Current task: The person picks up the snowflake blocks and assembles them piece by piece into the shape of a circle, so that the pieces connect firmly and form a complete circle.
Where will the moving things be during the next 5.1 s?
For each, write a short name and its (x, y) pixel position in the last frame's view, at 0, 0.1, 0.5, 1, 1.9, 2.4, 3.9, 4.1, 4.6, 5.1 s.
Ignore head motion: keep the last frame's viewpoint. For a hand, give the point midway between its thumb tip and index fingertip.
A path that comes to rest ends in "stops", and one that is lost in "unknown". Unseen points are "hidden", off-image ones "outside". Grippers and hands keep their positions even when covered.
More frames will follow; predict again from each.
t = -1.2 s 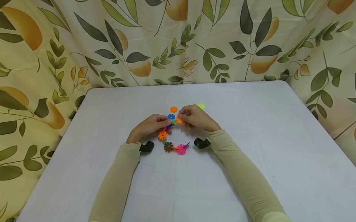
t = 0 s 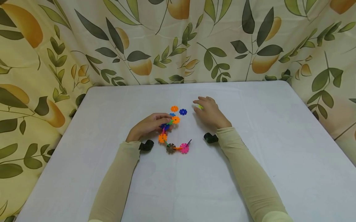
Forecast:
yellow-green snowflake block: (200, 107) (200, 109) (205, 109) (205, 110) (180, 118) (178, 120) stops
dark blue snowflake block: (183, 112) (183, 112) (183, 112) (183, 112) (183, 112) hidden (194, 115) (195, 115) (187, 115) (184, 117)
right hand: (200, 106) (202, 107) (209, 110) (211, 112) (188, 121) (185, 123) (198, 117) (200, 115) (194, 115) (191, 117)

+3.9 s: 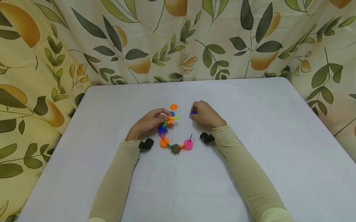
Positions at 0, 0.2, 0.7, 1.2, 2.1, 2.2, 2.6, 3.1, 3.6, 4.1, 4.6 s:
multicolored snowflake block chain: (165, 142) (165, 142) (165, 142) (165, 143) (165, 143) (165, 143) (167, 144) (163, 146) (163, 147) stops
orange snowflake block: (170, 120) (170, 120) (169, 120) (170, 120) (170, 122) (170, 122) (166, 122) (160, 124) (157, 125) (156, 127) (156, 128)
yellow-green snowflake block: (176, 118) (175, 117) (175, 117) (175, 117) (175, 118) (174, 119) (170, 118) (164, 119) (162, 121) (161, 123) (161, 124)
dark blue snowflake block: (193, 113) (194, 114) (186, 114) (183, 115) (180, 117) (180, 117) (175, 115) (170, 116) (168, 117) (167, 119) (167, 121)
right hand: (197, 115) (199, 113) (193, 113) (190, 115) (187, 117) (186, 117) (182, 115) (182, 109) (180, 116) stops

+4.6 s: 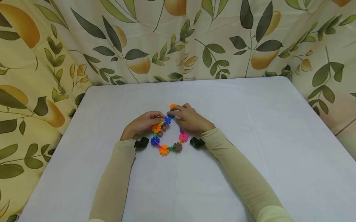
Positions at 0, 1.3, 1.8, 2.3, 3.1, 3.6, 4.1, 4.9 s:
orange snowflake block: (173, 105) (173, 105) (173, 105) (173, 105) (173, 106) (175, 107) (182, 111) (188, 113)
right hand: (179, 117) (183, 119) (180, 120) (178, 120) (179, 106) (180, 109) (186, 112) (195, 112)

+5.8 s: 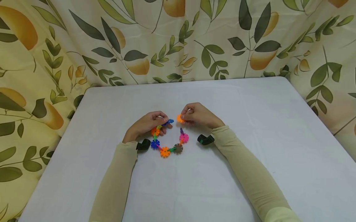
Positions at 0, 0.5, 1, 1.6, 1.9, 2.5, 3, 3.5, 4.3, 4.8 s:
multicolored snowflake block chain: (165, 152) (165, 152) (165, 152) (167, 151) (167, 151) (167, 150) (170, 149) (186, 145) stops
orange snowflake block: (155, 132) (155, 132) (155, 132) (156, 132) (156, 132) (156, 130) (156, 131) (163, 140) stops
yellow-green snowflake block: (159, 127) (159, 127) (158, 127) (158, 127) (158, 127) (158, 125) (158, 125) (162, 133) stops
orange snowflake block: (180, 118) (177, 120) (175, 119) (174, 119) (173, 119) (173, 116) (173, 116) (169, 118) (170, 119) (171, 120)
right hand: (188, 117) (185, 118) (183, 117) (181, 117) (181, 117) (186, 120) (192, 131) (190, 122) (189, 120) (187, 121)

